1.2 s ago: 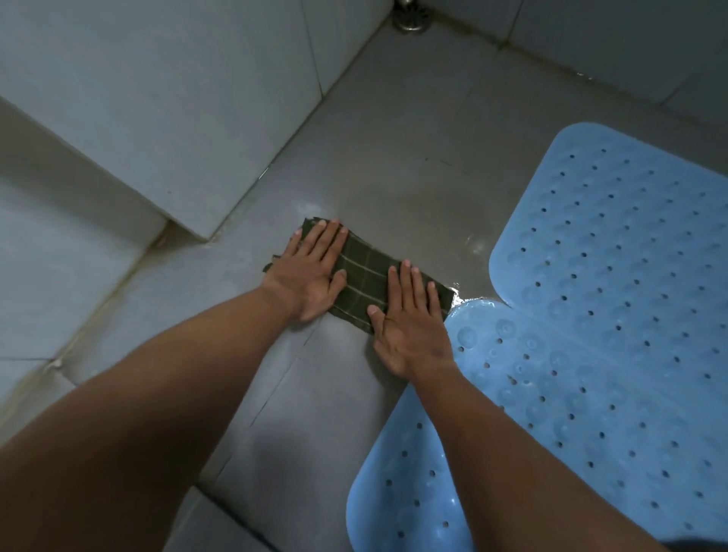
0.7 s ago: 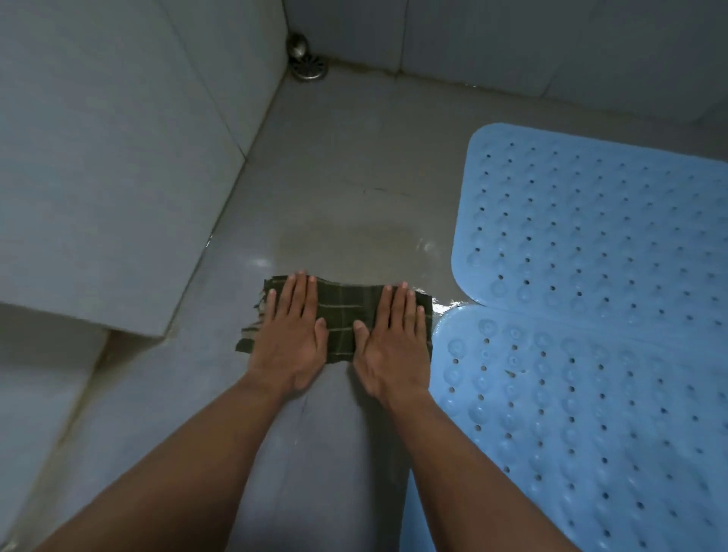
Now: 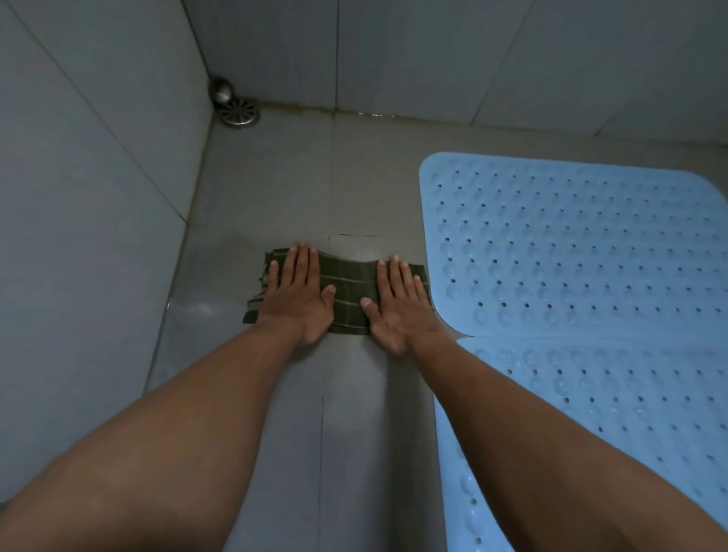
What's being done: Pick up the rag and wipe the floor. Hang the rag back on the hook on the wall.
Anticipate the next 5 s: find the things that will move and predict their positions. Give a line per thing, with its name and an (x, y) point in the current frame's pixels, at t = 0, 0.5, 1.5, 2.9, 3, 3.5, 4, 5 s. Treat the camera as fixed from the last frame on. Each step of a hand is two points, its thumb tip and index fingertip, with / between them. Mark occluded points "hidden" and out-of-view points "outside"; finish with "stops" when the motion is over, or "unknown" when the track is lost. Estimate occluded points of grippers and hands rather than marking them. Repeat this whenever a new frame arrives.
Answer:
dark green plaid rag: (347, 294) (351, 240) (356, 153) outside outside hidden hidden hidden
left hand: (329, 281)/(310, 247) (336, 226)/(321, 197) (342, 140)/(329, 118) outside outside unknown
right hand: (367, 295)/(384, 258) (371, 241)/(387, 211) (373, 151)/(392, 129) outside outside unknown

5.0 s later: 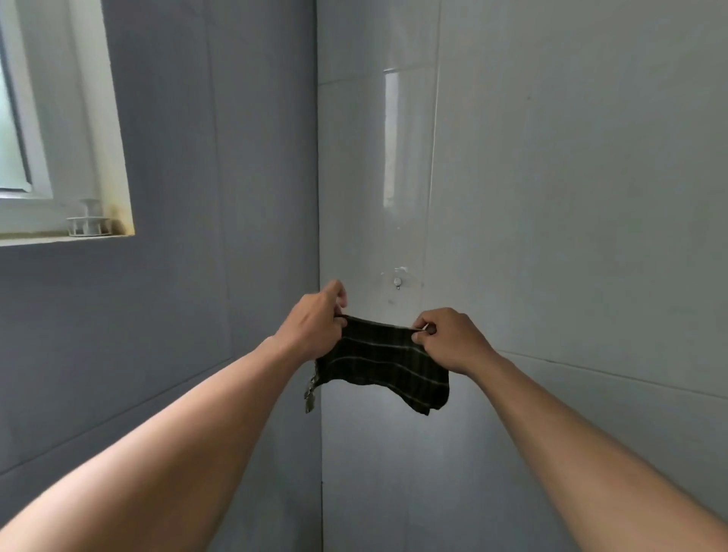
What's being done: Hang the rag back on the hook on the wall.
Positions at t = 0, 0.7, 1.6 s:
dark green plaid rag: (378, 356) (390, 295) (395, 315)
left hand: (340, 319)/(345, 306) (369, 282)/(388, 274) (372, 314)/(386, 298)
right hand: (416, 336)/(410, 336) (411, 289)/(401, 279) (410, 304)/(401, 286)

